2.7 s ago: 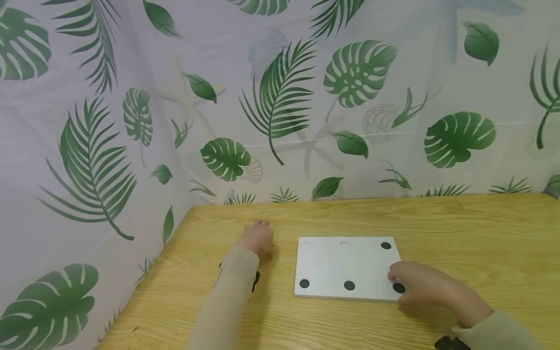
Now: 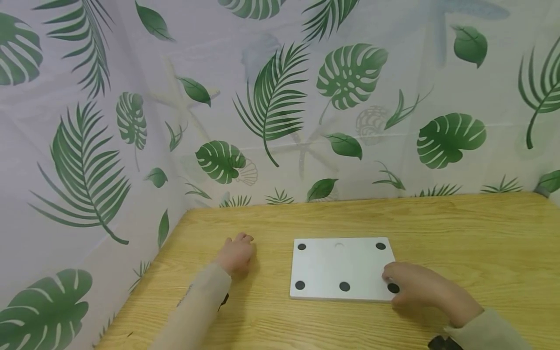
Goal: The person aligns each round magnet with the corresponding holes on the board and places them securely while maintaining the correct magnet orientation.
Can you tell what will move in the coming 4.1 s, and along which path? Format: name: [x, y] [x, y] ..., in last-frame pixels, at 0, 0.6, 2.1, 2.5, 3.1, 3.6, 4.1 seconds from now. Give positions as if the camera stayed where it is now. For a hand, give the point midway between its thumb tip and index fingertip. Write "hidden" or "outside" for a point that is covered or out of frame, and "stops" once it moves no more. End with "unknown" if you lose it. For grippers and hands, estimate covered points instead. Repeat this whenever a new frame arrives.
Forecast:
round black magnet: hidden hidden hidden [328, 245] [341, 244] stops
left hand: [258, 258] [236, 261] [301, 243] [330, 241] [343, 237] [322, 239] [316, 240]

